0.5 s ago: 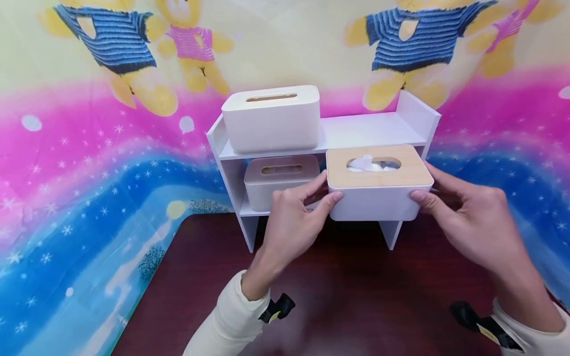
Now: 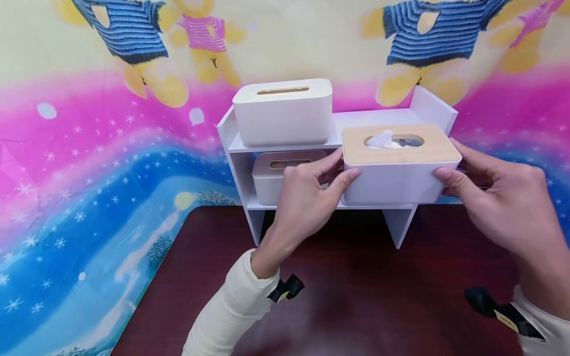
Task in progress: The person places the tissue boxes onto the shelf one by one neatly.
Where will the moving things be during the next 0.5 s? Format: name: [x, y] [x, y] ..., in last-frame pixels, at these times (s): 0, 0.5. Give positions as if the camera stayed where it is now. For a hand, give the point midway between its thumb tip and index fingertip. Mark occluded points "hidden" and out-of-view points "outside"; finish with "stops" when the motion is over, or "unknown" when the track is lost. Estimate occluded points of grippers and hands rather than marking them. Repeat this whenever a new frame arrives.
white tissue box with wooden lid: [398, 164] [408, 127]
left hand: [357, 159] [368, 123]
right hand: [446, 152] [460, 110]

